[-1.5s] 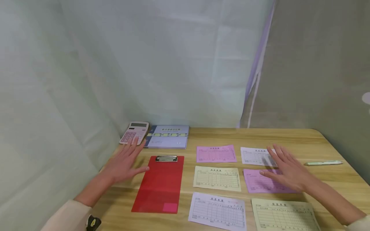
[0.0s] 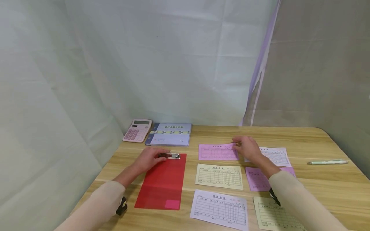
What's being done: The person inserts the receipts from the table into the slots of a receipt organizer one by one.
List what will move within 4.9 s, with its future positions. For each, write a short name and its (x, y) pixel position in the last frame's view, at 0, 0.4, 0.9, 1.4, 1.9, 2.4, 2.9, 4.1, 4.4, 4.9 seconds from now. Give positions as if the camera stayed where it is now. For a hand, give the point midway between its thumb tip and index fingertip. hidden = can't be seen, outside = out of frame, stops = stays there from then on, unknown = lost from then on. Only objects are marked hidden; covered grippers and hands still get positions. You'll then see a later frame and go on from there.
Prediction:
pink receipt: (218, 152) (218, 152) (215, 152) (207, 152) (196, 157) (184, 166) (180, 168) (165, 171) (164, 169) (166, 166)
right hand: (226, 144) (227, 143) (223, 142) (216, 142) (205, 147) (194, 153) (189, 155) (175, 160) stops

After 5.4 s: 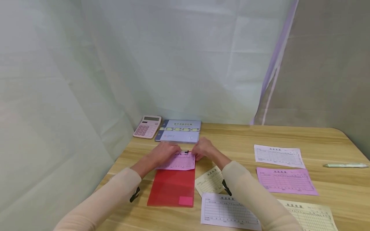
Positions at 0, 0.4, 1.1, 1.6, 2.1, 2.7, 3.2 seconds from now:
right hand: (186, 154) (187, 154) (187, 154) (187, 154) (187, 154) (186, 154) (192, 143)

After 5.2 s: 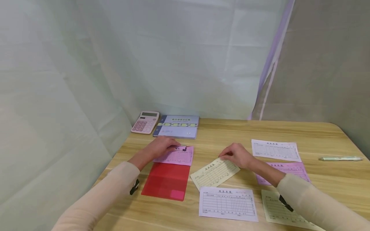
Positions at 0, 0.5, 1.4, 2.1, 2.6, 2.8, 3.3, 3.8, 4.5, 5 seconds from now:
yellow receipt: (215, 173) (215, 170) (208, 161) (185, 162) (178, 159) (177, 159) (176, 159) (175, 157) stops
right hand: (214, 159) (214, 155) (210, 146) (190, 150) (185, 150) stops

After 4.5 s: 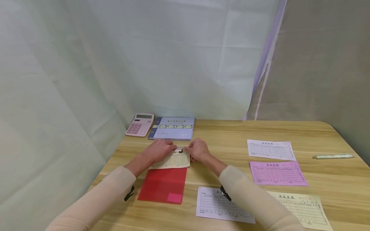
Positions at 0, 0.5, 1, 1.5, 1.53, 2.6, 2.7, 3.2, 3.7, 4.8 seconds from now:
right hand: (179, 151) (181, 153) (181, 153) (184, 149) (185, 149) (183, 155) (183, 155) (183, 152) (208, 151) (234, 195)

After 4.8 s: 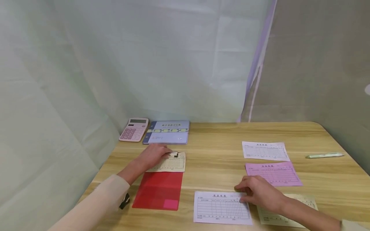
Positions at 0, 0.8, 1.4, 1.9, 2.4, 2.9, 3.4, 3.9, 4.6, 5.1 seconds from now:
white receipt: (222, 207) (215, 191) (193, 173) (177, 173) (168, 172) (166, 168) (167, 169) (165, 168) (167, 163) (167, 163)
right hand: (231, 197) (225, 182) (203, 162) (185, 162) (177, 162) (175, 159) stops

